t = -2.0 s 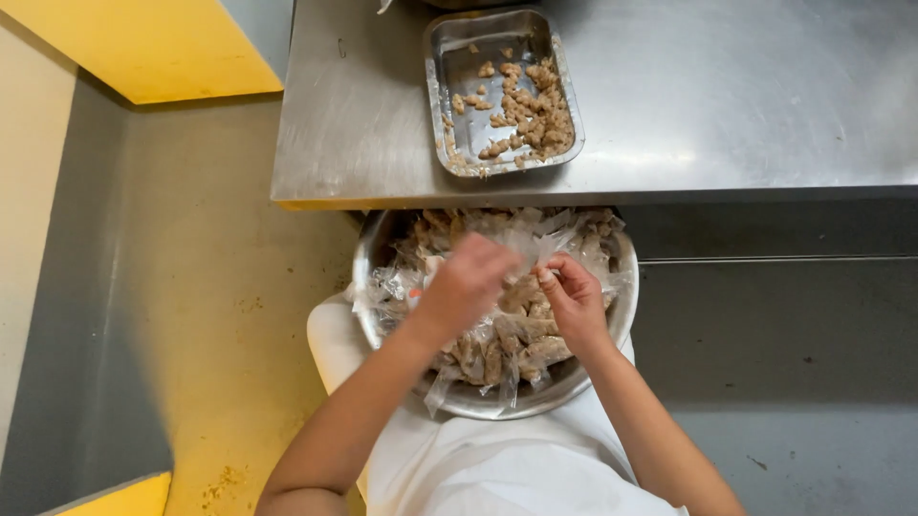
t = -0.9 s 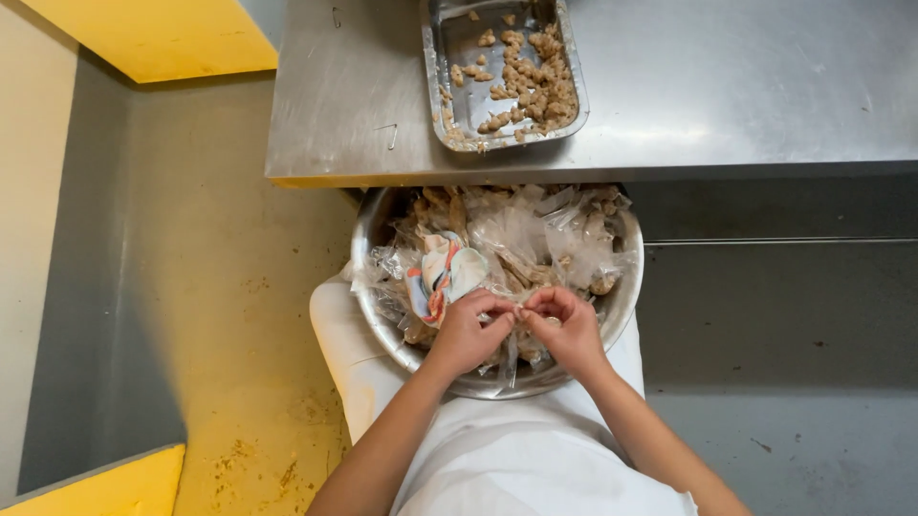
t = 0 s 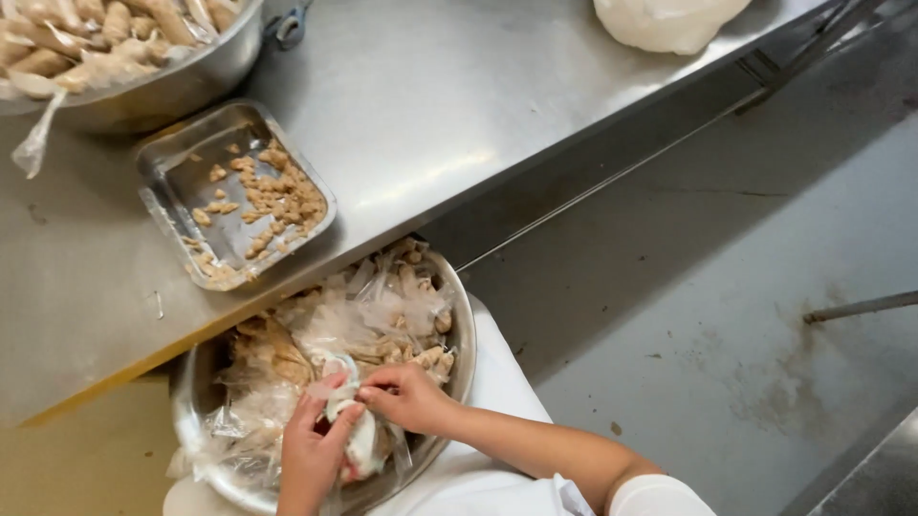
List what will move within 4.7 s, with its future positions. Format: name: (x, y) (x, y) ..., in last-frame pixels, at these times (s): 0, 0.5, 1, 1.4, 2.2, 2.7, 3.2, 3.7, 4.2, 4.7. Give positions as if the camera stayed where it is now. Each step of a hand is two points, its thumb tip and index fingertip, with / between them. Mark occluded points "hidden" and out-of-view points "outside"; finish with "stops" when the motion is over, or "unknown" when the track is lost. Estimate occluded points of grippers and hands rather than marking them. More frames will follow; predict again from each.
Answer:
white patterned cloth: (351, 419) (346, 418) (250, 421) (252, 399) stops
small metal pin: (156, 304) (156, 304) (156, 304) (156, 304) (156, 304) hidden hidden hidden (137, 316) (136, 310)
sausage in clear plastic sleeve: hidden hidden hidden (389, 338) (361, 382) (368, 371) (350, 358) (359, 353) (360, 349) (375, 385)
left hand: (357, 405)/(348, 377) (300, 399)/(320, 404) (258, 335)/(256, 296) (382, 357)/(366, 332) (312, 350)/(333, 358) (200, 308)/(175, 296) (291, 338)/(285, 333) (349, 359)/(350, 358) (157, 310)/(142, 287) (321, 352)/(335, 342)
right hand: (360, 391)/(365, 403) (365, 418)/(352, 426) (422, 326)/(411, 320) (393, 320)/(388, 330) (366, 370)/(369, 384) (366, 371)/(366, 383) (365, 320)/(361, 321) (368, 322)/(364, 322) (366, 327)/(362, 348) (366, 357)/(361, 371)

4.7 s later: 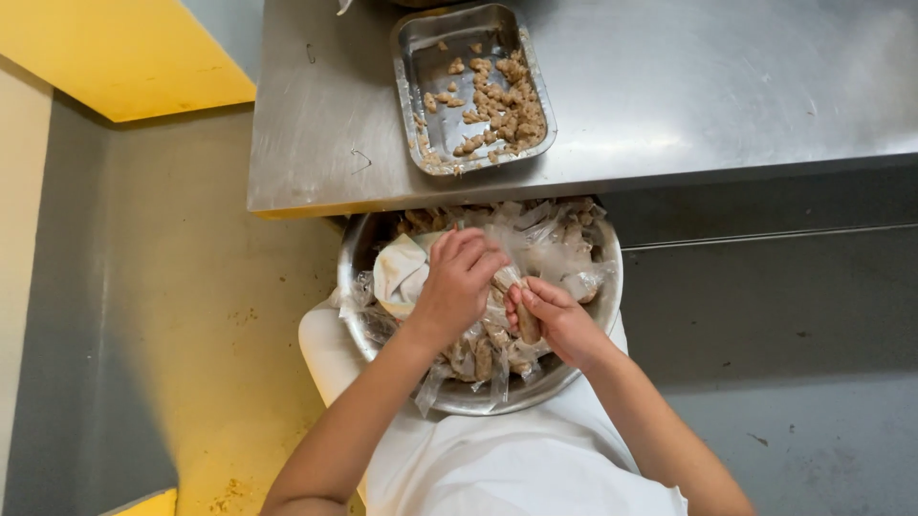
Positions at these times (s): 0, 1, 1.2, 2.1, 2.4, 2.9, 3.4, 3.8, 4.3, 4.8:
white patterned cloth: (402, 272) (402, 272) (402, 272) (402, 272) (402, 272) (402, 272) (402, 272) (388, 278) (464, 307) (415, 277)
sausage in clear plastic sleeve: (525, 317) (601, 303) (532, 300) (519, 345) (516, 322) (504, 331) (511, 333) (501, 328) (483, 337) (521, 289)
left hand: (495, 265)/(508, 262) (437, 200)/(448, 151) (513, 295)/(499, 262) (505, 304)/(513, 317) (507, 306)/(506, 297) (495, 321)/(492, 312) (502, 321)/(504, 320) (438, 263)/(442, 254) (471, 307)/(484, 305) (539, 321)/(530, 248)
right hand: (524, 289)/(515, 299) (593, 295)/(585, 301) (529, 291)/(533, 297) (520, 307)/(520, 308) (511, 302)/(513, 297) (499, 319)/(498, 305) (507, 320)/(500, 314) (494, 301)/(484, 310) (481, 325)/(479, 335) (542, 264)/(527, 257)

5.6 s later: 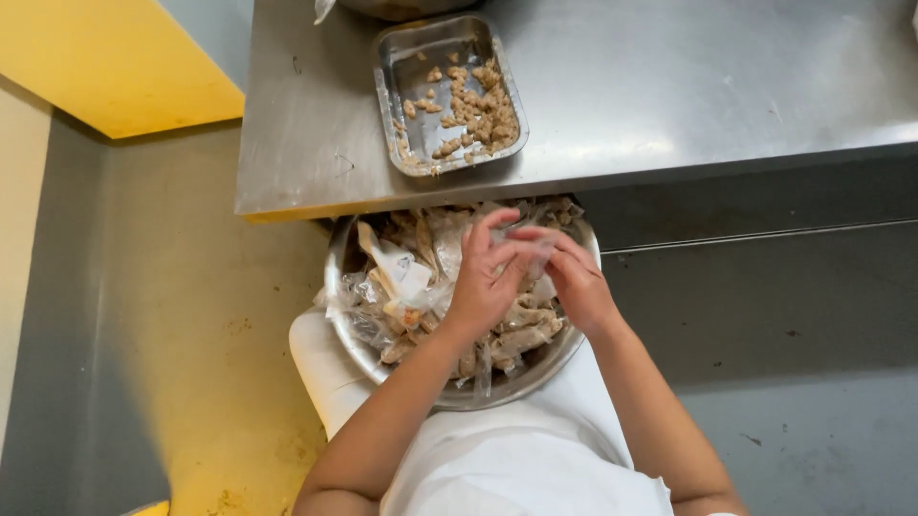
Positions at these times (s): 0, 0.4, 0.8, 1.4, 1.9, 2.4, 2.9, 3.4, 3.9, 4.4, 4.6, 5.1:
small metal pin: (346, 163) (346, 163) (386, 205) (460, 284) hidden hidden hidden hidden hidden (341, 168) stops
sausage in clear plastic sleeve: (536, 269) (492, 286) (489, 305) (495, 289) (498, 287) (507, 283) (506, 299) (521, 300) (591, 276) (474, 273) (465, 304) (476, 325)
left hand: (531, 257)/(538, 255) (473, 236)/(487, 255) (379, 186)/(362, 169) (502, 270)/(497, 265) (480, 256)/(479, 251) (468, 230)/(461, 210) (496, 286)/(512, 268) (515, 307)/(507, 299) (427, 176)/(426, 138) (481, 290)/(492, 299) (461, 265)/(471, 271) (474, 314)/(472, 313)
right hand: (543, 254)/(526, 245) (501, 282)/(493, 303) (490, 306)/(489, 320) (509, 253)/(507, 260) (515, 259)/(512, 267) (507, 260)/(495, 273) (499, 282)/(492, 299) (520, 296)/(518, 315) (592, 267)/(579, 279) (500, 254)/(490, 257) (481, 286)/(478, 280) (482, 308)/(479, 299)

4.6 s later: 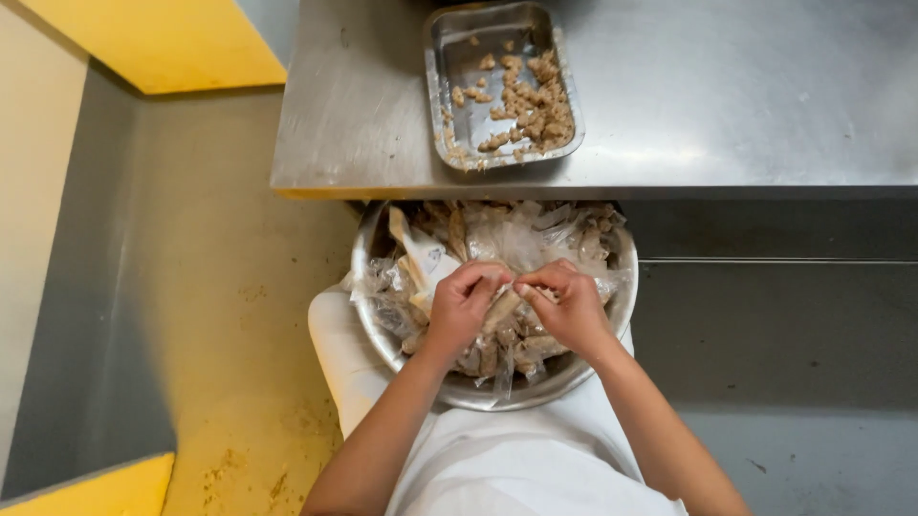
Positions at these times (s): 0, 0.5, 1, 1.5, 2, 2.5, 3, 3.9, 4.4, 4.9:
white patterned cloth: (427, 262) (427, 262) (427, 262) (429, 270) (501, 273) (466, 271) (527, 257) (527, 257) (527, 257) (458, 270)
sausage in clear plastic sleeve: (501, 308) (507, 330) (503, 337) (511, 340) (510, 314) (490, 315) (509, 278) hidden hidden hidden
left hand: (503, 268)/(512, 276) (507, 319)/(505, 318) (500, 323)/(502, 317) (441, 273)/(431, 243) (519, 312)/(509, 285) (472, 281)/(476, 280) (512, 304)/(523, 250) (446, 193)/(487, 149) (410, 206)/(438, 175) (430, 287)/(427, 290)
right hand: (518, 290)/(516, 284) (514, 312)/(512, 303) (501, 322)/(498, 315) (509, 312)/(495, 317) (513, 298)/(504, 299) (491, 314)/(485, 322) (529, 268)/(523, 257) (582, 122)/(578, 135) (583, 124)/(578, 135) (546, 278)/(555, 271)

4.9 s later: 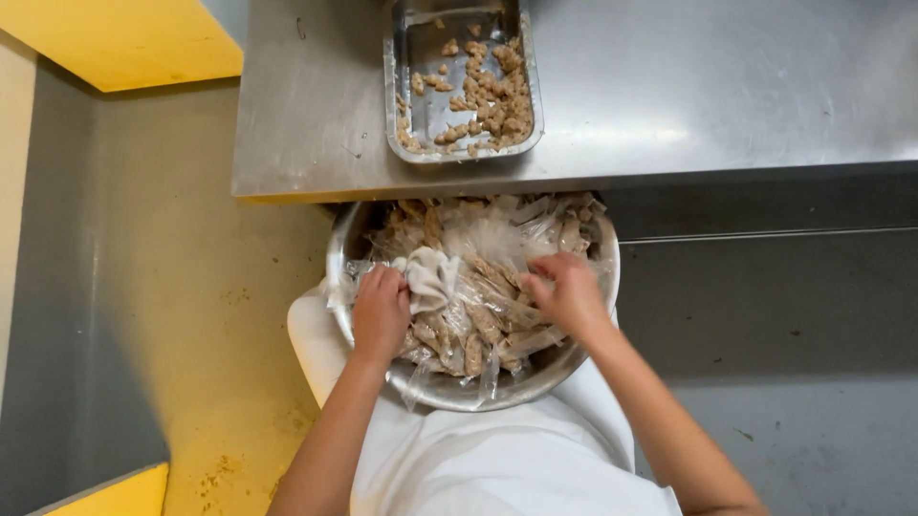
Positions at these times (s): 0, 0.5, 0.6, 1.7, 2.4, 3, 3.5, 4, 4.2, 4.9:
white patterned cloth: (427, 278) (399, 290) stops
small metal pin: hidden hidden hidden hidden (462, 295) (355, 152) stops
sausage in clear plastic sleeve: (532, 288) (511, 309) (505, 313) (500, 283) (504, 293) (495, 283) (481, 272) (485, 306) (497, 309) (496, 329)
left hand: (406, 290)/(403, 294) (515, 274)/(526, 283) (499, 274)/(510, 290) (393, 205)/(395, 201) (505, 276)/(506, 272) (509, 276)/(500, 240) (516, 298)/(520, 323) (472, 269)/(481, 261) (490, 296)/(488, 283) (485, 313)/(490, 305)
right hand: (524, 274)/(533, 267) (515, 295)/(498, 285) (509, 309)/(490, 311) (519, 251)/(516, 248) (521, 255)/(517, 259) (497, 288)/(482, 293) (510, 260)/(502, 257) (490, 298)/(490, 286) (505, 292)/(505, 285) (498, 313)/(497, 311)

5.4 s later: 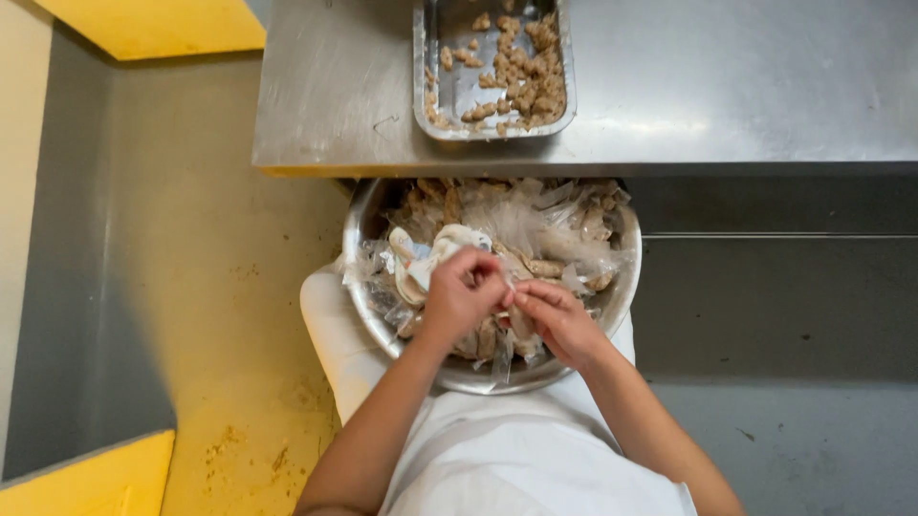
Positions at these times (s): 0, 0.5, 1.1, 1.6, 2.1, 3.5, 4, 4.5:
white patterned cloth: (433, 255) (499, 283) (497, 264) (461, 236) stops
sausage in clear plastic sleeve: (521, 322) (510, 316) (524, 295) hidden hidden hidden hidden hidden
sausage in clear plastic sleeve: hidden hidden hidden (547, 227) (536, 269) (548, 264) (552, 266) (518, 241)
left hand: (505, 284)/(507, 275) (512, 275)/(516, 280) (529, 315)/(542, 281) (551, 237)/(550, 206) (543, 216)/(551, 245) (557, 253)/(546, 266) (387, 119)/(397, 114) (552, 271)/(563, 286)
right hand: (508, 292)/(493, 289) (512, 298)/(510, 307) (583, 215)/(578, 198) (552, 217)/(547, 219) (538, 272)/(519, 279) (558, 234)/(554, 244) (559, 247)/(551, 255) (551, 228)/(542, 232)

